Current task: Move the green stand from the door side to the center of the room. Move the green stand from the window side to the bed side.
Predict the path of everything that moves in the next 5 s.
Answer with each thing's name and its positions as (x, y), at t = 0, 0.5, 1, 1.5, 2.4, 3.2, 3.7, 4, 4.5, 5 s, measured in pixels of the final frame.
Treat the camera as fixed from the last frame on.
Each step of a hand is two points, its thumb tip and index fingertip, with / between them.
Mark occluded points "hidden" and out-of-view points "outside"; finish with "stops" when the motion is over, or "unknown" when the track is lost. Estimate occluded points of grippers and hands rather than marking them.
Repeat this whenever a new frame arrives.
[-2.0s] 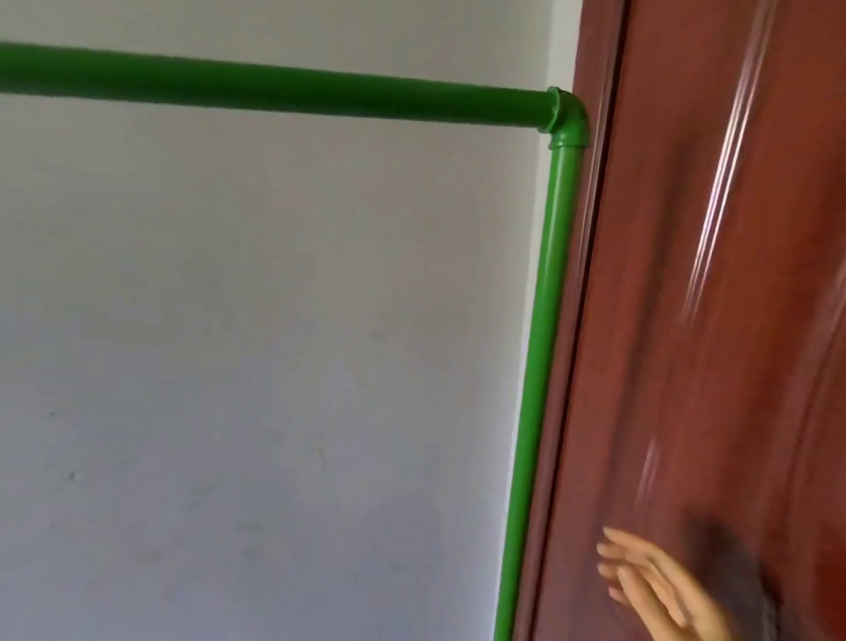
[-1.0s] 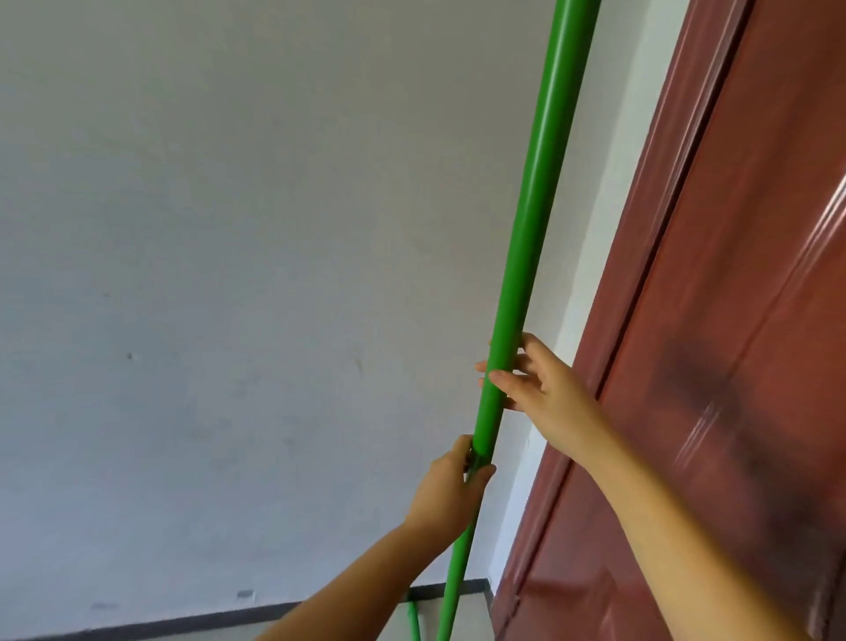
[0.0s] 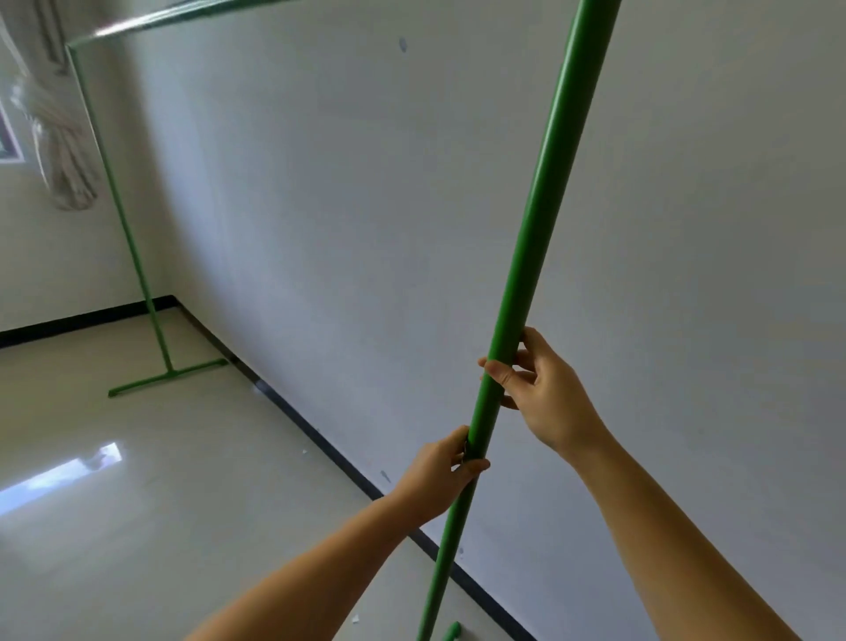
green pipe clothes stand: (502, 350) (455, 328) (285, 275) (188, 244) (168, 197) (87, 152) stops
left hand: (487, 459)/(483, 440) (436, 438)/(433, 425) (305, 385)/(303, 379) (222, 349)/(221, 343) (195, 280)/(194, 278) (40, 413)/(40, 396) outside outside outside outside
right hand: (485, 362)/(490, 341) (413, 338)/(424, 325) (261, 296)/(276, 280) (170, 262)/(190, 249) (156, 212)/(170, 204) (170, 390)/(175, 369) (95, 426)/(100, 405) outside (6, 339)/(23, 330) (18, 279)/(30, 275)

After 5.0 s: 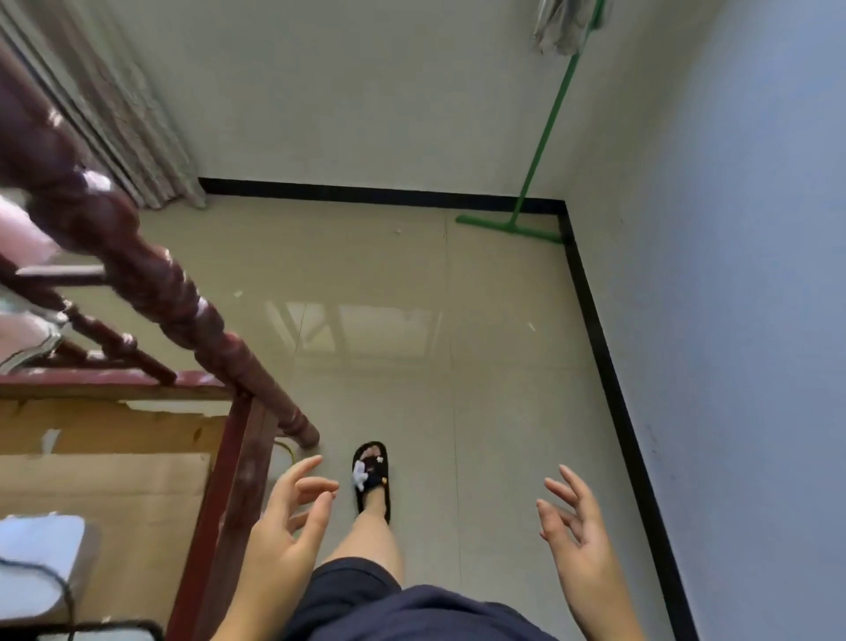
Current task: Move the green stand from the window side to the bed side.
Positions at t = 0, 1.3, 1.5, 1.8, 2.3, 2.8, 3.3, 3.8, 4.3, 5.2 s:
green pipe clothes stand: (551, 122) (551, 122) (551, 122) (551, 122) outside outside outside outside outside outside
left hand: (329, 496)/(329, 463) (433, 23)/(437, 12) (448, 1)/outside outside outside outside outside outside outside outside
right hand: (542, 507)/(555, 466) (520, 66)/(531, 45) (523, 33)/(536, 15) outside outside outside outside outside outside outside

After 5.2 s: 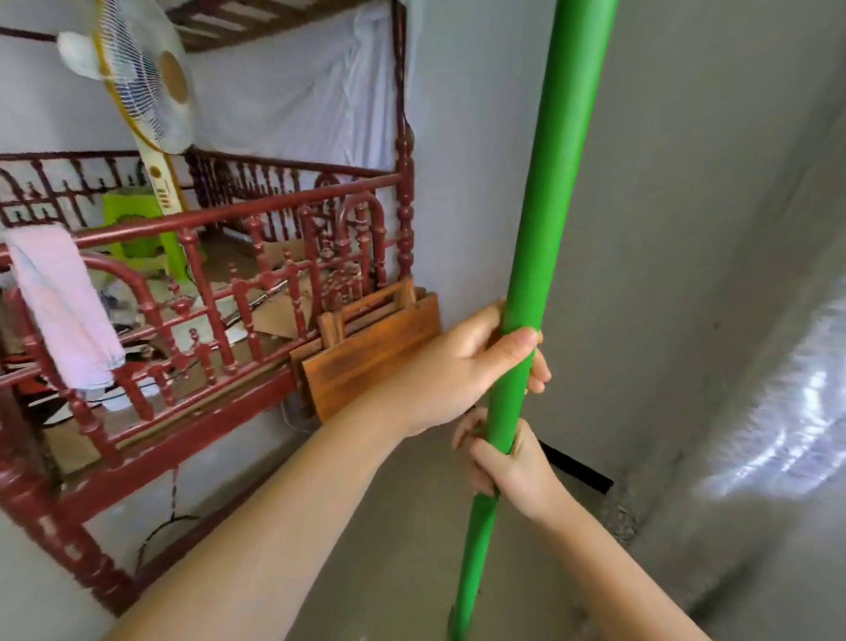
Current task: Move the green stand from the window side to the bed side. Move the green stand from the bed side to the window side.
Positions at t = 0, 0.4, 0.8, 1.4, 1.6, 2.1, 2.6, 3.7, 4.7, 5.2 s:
green pipe clothes stand: (526, 304) (566, 276) (614, 250) (729, 225) (750, 216) (756, 190) (757, 194) outside stops
left hand: (531, 332)/(537, 341) (584, 275)/(579, 286) (613, 245)/(610, 249) (742, 210)/(741, 217) (764, 202)/(761, 209) (760, 188)/(755, 193) (757, 190)/(754, 194) (464, 466)/(460, 444) outside unknown
right hand: (465, 449)/(457, 450) (508, 385)/(499, 376) (545, 329)/(564, 338) (671, 301)/(686, 300) (693, 290)/(706, 291) (705, 261)/(710, 266) (708, 258)/(715, 260) (538, 431)/(532, 400) outside outside

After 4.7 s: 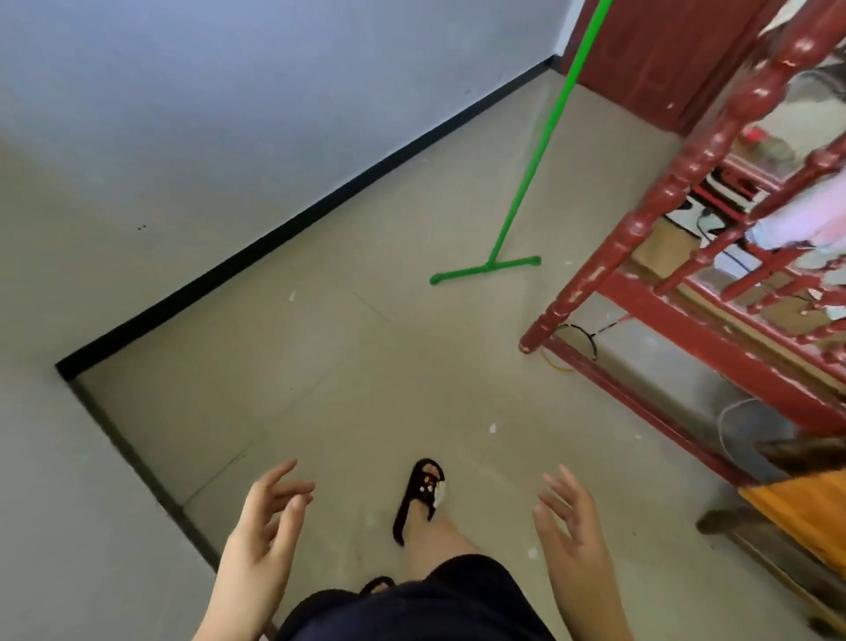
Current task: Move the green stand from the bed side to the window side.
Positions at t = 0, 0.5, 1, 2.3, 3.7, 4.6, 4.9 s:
green pipe clothes stand: (545, 139) (545, 139) (545, 139) (545, 139) (564, 106) (166, 57) (35, 38)
left hand: (308, 497)/(308, 463) (275, 237)/(270, 204) (244, 63)/(246, 44) outside outside outside outside
right hand: (530, 505)/(548, 465) (434, 228)/(436, 194) (368, 93)/(377, 69) (532, 13)/(549, 7) outside outside outside

